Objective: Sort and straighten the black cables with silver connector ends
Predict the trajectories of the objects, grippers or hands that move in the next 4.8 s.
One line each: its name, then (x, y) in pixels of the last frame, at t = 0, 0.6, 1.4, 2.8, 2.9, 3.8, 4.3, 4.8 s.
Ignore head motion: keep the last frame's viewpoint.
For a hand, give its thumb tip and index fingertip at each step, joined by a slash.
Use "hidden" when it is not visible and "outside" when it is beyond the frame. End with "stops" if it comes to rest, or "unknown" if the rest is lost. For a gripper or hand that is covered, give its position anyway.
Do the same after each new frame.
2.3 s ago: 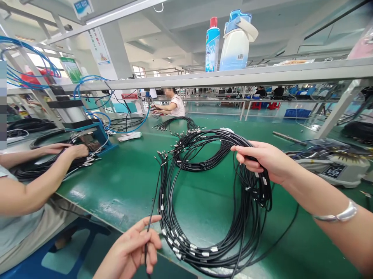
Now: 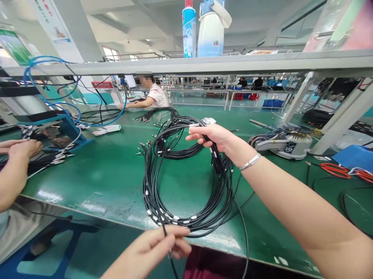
bundle of black cables with silver ends: (199, 127) (190, 158) (194, 168) (180, 207) (180, 206) (184, 191) (186, 192) (194, 184)
single black cable with silver ends: (167, 239) (175, 168) (164, 173) hidden hidden hidden hidden hidden
left hand: (175, 223)/(183, 219) (167, 156)/(175, 156) (135, 169)/(137, 167) (161, 246)/(169, 227) (161, 245)/(168, 226) (188, 214)/(190, 213) (180, 212)/(182, 208) (162, 194)/(164, 190)
right hand: (190, 130)/(192, 134) (185, 181)/(184, 172) (188, 184)/(190, 185) (178, 219)/(183, 219) (178, 220)/(183, 220) (181, 206)/(185, 208) (185, 213)/(187, 210) (203, 199)/(199, 194)

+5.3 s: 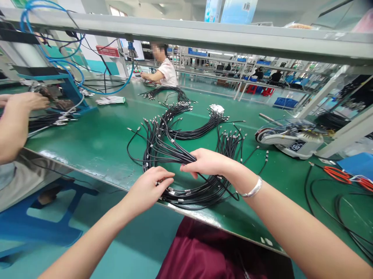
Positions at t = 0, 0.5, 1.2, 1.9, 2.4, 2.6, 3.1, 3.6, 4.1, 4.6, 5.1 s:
bundle of black cables with silver ends: (189, 158) (184, 167) (181, 158) (180, 164) (179, 165) (179, 164) (175, 164) (176, 161) (176, 163) (172, 171) (171, 175)
left hand: (176, 180)/(178, 180) (165, 179)/(173, 178) (147, 156)/(153, 154) (159, 183)/(164, 186) (150, 166)/(157, 166) (158, 175)/(164, 170) (173, 187)/(181, 181) (209, 224)/(213, 213) (226, 197)/(232, 203) (156, 195)/(164, 190) (158, 185)/(165, 186)
right hand: (184, 172)/(187, 174) (183, 186)/(182, 178) (176, 171)/(181, 176) (173, 181)/(176, 179) (175, 184)/(174, 176) (175, 180)/(173, 176) (169, 178)/(175, 178) (171, 174)/(173, 176) (171, 175)/(172, 176) (170, 190)/(173, 184) (172, 193)/(170, 185)

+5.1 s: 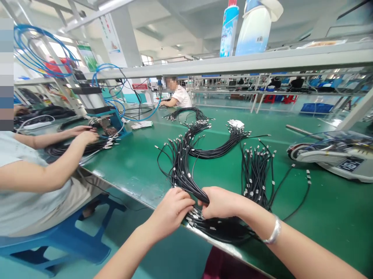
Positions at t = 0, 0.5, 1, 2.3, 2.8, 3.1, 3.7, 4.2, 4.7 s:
bundle of black cables with silver ends: (201, 195) (210, 182) (212, 192) (211, 196) (214, 197) (209, 187) (204, 195) (204, 181) (203, 186)
left hand: (190, 206)/(196, 207) (184, 197)/(189, 195) (184, 197)/(187, 194) (176, 192)/(182, 187) (172, 191)/(179, 184) (180, 194)/(185, 189) (176, 187)/(181, 184) (172, 166)/(173, 166) (172, 216)/(179, 207)
right hand: (205, 216)/(201, 207) (208, 194)/(209, 197) (212, 203)/(207, 205) (208, 199)/(206, 200) (219, 200)/(212, 200) (202, 193)/(199, 196) (200, 198)/(199, 207) (204, 190)/(207, 194) (206, 199)/(203, 195)

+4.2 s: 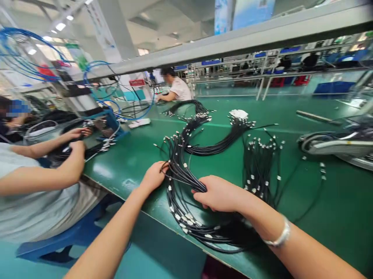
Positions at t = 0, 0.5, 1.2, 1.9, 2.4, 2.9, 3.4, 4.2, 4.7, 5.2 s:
bundle of black cables with silver ends: (198, 185) (198, 190) (195, 189) (195, 186) (204, 190) (211, 192) (197, 182) (198, 189) (203, 185) (205, 178)
left hand: (168, 167)/(170, 166) (166, 223)/(174, 213) (175, 199)/(187, 197) (175, 194)/(184, 189) (158, 175)/(166, 173) (178, 187)/(180, 183) (185, 193)/(189, 187) (187, 206)/(192, 203) (164, 175)/(164, 173) (176, 231)/(181, 219)
right hand: (199, 195)/(202, 200) (201, 205)/(199, 199) (189, 207)/(195, 199) (191, 208)/(194, 196) (205, 214)/(202, 200) (215, 209)/(210, 200) (192, 196)/(194, 196) (198, 216)/(198, 205) (199, 199)/(204, 202) (200, 191)/(208, 194)

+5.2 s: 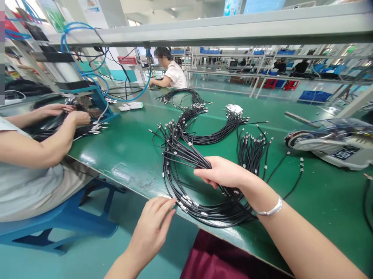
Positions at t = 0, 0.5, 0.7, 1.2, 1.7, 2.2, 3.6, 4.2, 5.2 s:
bundle of black cables with silver ends: (203, 163) (204, 162) (202, 167) (197, 171) (202, 165) (199, 171) (199, 170) (200, 172) (206, 164)
left hand: (170, 211)/(176, 201) (169, 203)/(176, 200) (170, 199)/(179, 196) (186, 175)/(189, 180) (195, 181)/(189, 181) (185, 180)/(186, 178) (187, 194)/(188, 198) (173, 177)/(179, 175) (179, 167)/(181, 165)
right hand: (198, 174)/(205, 178) (199, 175)/(203, 177) (197, 186)/(198, 179) (195, 191)/(195, 181) (195, 184)/(200, 181) (199, 185)/(197, 182) (197, 187)/(196, 183) (203, 192)/(197, 181) (207, 184)/(205, 173)

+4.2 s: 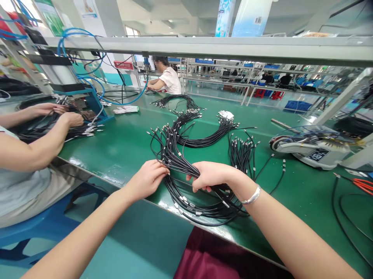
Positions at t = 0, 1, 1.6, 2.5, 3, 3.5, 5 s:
bundle of black cables with silver ends: (193, 171) (199, 164) (195, 166) (193, 171) (197, 167) (194, 166) (190, 167)
left hand: (168, 177)/(173, 175) (173, 168)/(176, 166) (169, 188)/(176, 181) (184, 182)/(187, 183) (170, 170)/(173, 170) (156, 173)/(158, 172) (187, 186)/(187, 181)
right hand: (196, 190)/(190, 180) (200, 182)/(198, 173) (193, 179)/(194, 179) (195, 190)/(193, 183) (195, 183)/(194, 177) (193, 179)/(194, 179) (186, 181)/(190, 180)

